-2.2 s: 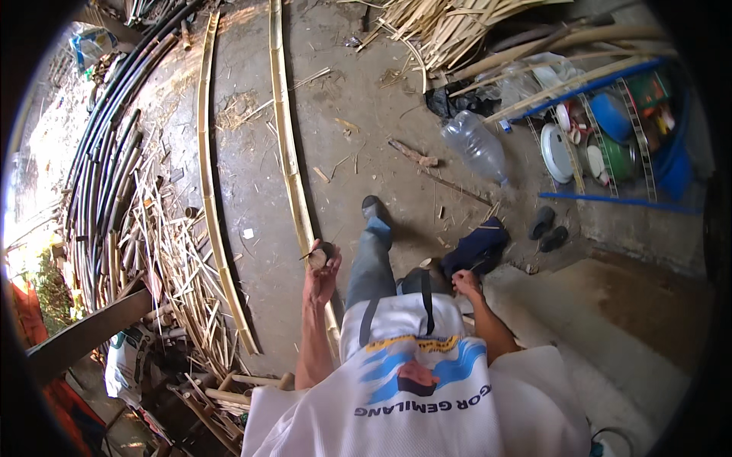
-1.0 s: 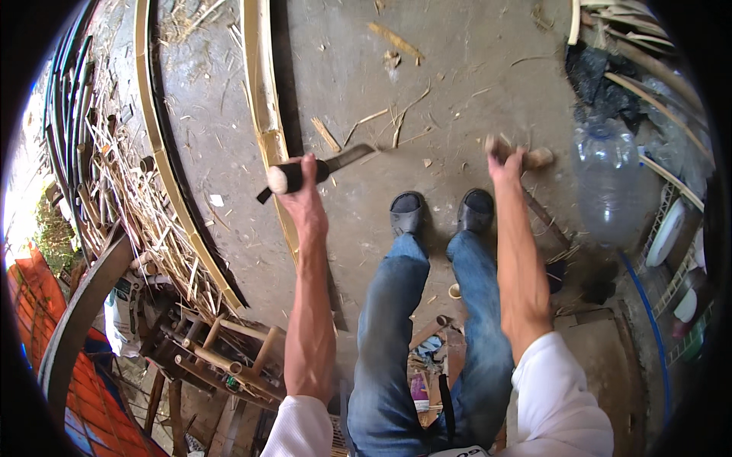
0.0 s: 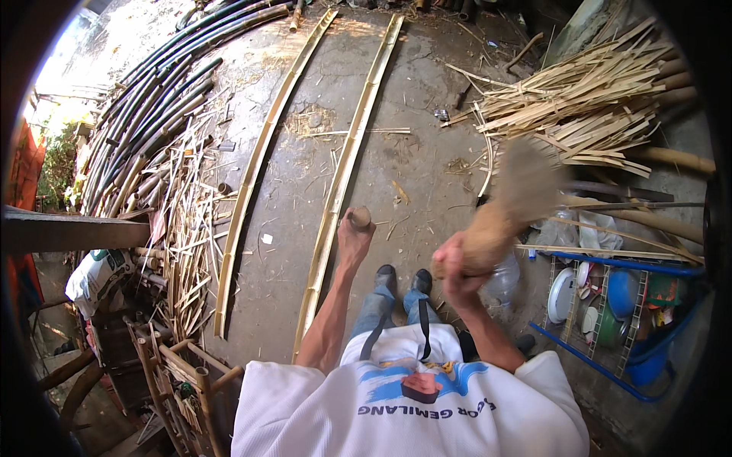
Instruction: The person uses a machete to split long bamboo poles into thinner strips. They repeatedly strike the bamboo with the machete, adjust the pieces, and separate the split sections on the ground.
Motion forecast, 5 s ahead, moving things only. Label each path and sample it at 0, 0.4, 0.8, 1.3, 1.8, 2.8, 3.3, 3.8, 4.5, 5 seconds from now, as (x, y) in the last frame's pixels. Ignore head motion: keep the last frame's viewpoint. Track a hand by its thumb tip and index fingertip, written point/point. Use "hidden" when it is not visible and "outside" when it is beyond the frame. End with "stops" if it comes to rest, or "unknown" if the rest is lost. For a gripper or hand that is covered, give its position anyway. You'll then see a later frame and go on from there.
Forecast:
machete with dark handle: (359, 217) (364, 217) (376, 223) (390, 230) (360, 270) (366, 295) (344, 333) (342, 275) (318, 286) (323, 288)
crooked wooden mallet: (501, 219) (483, 219) (419, 224) (458, 223) (470, 249) (360, 218) stops
long split bamboo half: (352, 149) (352, 149) (352, 149) (352, 149) (352, 149) (352, 149) (352, 149) (352, 149) (323, 239) (322, 235)
left hand: (372, 225)/(361, 212) (384, 222)/(374, 216) (399, 219)/(386, 205) (404, 239)/(386, 222) (334, 254)/(330, 254) (325, 314)/(329, 311) (310, 373)/(312, 358) (308, 401)/(310, 401) (314, 315)/(299, 306) (313, 323)/(298, 309)
right hand: (438, 255)/(440, 250) (438, 265)/(451, 252) (446, 274)/(460, 254) (468, 280)/(482, 264) (477, 282)/(487, 276) (337, 311)/(337, 311) (335, 321)/(334, 325) (339, 296)/(347, 288) (315, 313)/(320, 310) (316, 311)/(327, 302)

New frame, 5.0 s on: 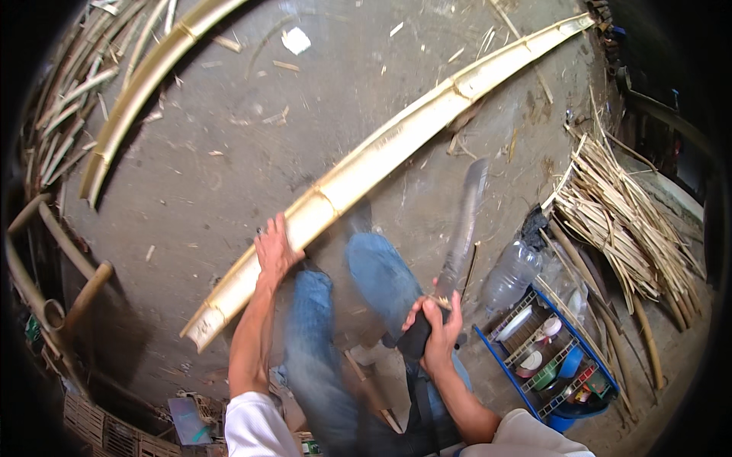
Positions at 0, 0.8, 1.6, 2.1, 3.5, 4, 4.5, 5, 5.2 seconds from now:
machete with dark handle: (457, 257) (440, 324) (588, 68) hidden hidden hidden hidden hidden hidden
long split bamboo half: (423, 118) (608, 126) outside hidden hidden hidden hidden hidden hidden
left hand: (298, 255)/(280, 215) outside unknown
right hand: (426, 302)/(437, 281) (443, 310)/(417, 258) (597, 17)/(567, 29) unknown

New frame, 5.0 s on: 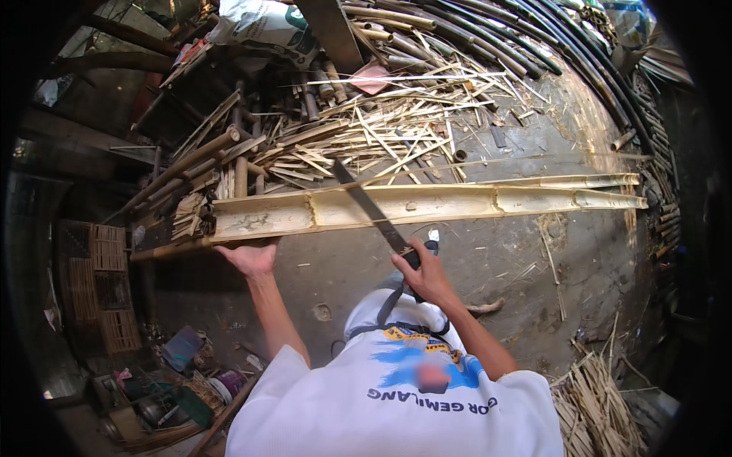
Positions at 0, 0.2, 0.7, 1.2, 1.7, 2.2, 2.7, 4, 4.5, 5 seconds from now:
machete with dark handle: (383, 225) (442, 231) (361, 258) (295, 245) (223, 253) (436, 310) (341, 278) (402, 392) (387, 388) (361, 381)
long split bamboo half: (440, 203) (433, 220) (404, 241) (366, 237) (410, 232) (410, 234) (411, 230) (417, 119) (285, 287) (341, 273)
left hand: (213, 237)/(237, 204) (224, 248)/(250, 221) (234, 263)/(256, 239) (258, 246)/(273, 231) (284, 258)/(301, 250) (254, 239)/(273, 228) (240, 241)/(260, 227) unknown
right hand: (396, 260)/(405, 251) (433, 249)/(431, 256) (366, 281)/(377, 273) (301, 272)/(300, 278) (235, 284)/(245, 273) (424, 315)/(426, 320) (337, 310)/(345, 306) (388, 381)/(387, 381) (311, 299)/(325, 228) (326, 314)/(332, 229)

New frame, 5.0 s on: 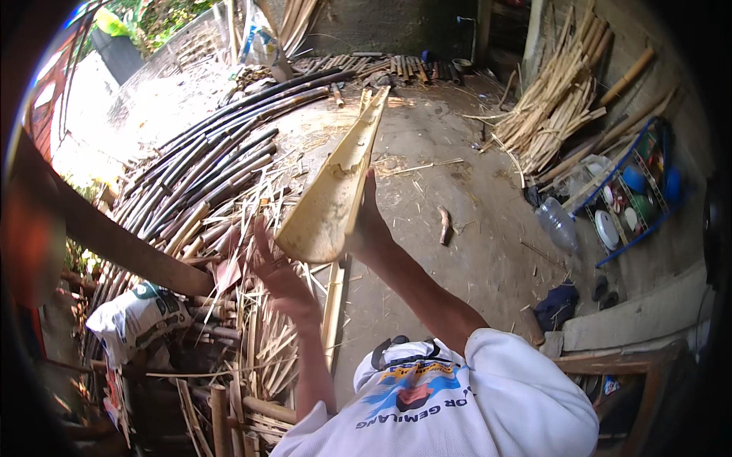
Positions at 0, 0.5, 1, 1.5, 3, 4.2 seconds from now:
machete with dark handle: (441, 191) (392, 156) (324, 99) (303, 108) (347, 102) (323, 84)
long split bamboo half: (349, 162) (284, 103) (317, 84) (321, 81) (317, 91) (256, 89)
left hand: (258, 304)/(238, 244) (217, 140)/(197, 125) (257, 97)/(197, 103) (255, 97)/(203, 98) outside (174, 90)/(149, 86)
right hand: (373, 174)/(325, 180) (379, 210)/(390, 194) (378, 167)/(390, 135) (379, 163)/(393, 141) (397, 143)/(406, 118) (370, 99)/(371, 75)

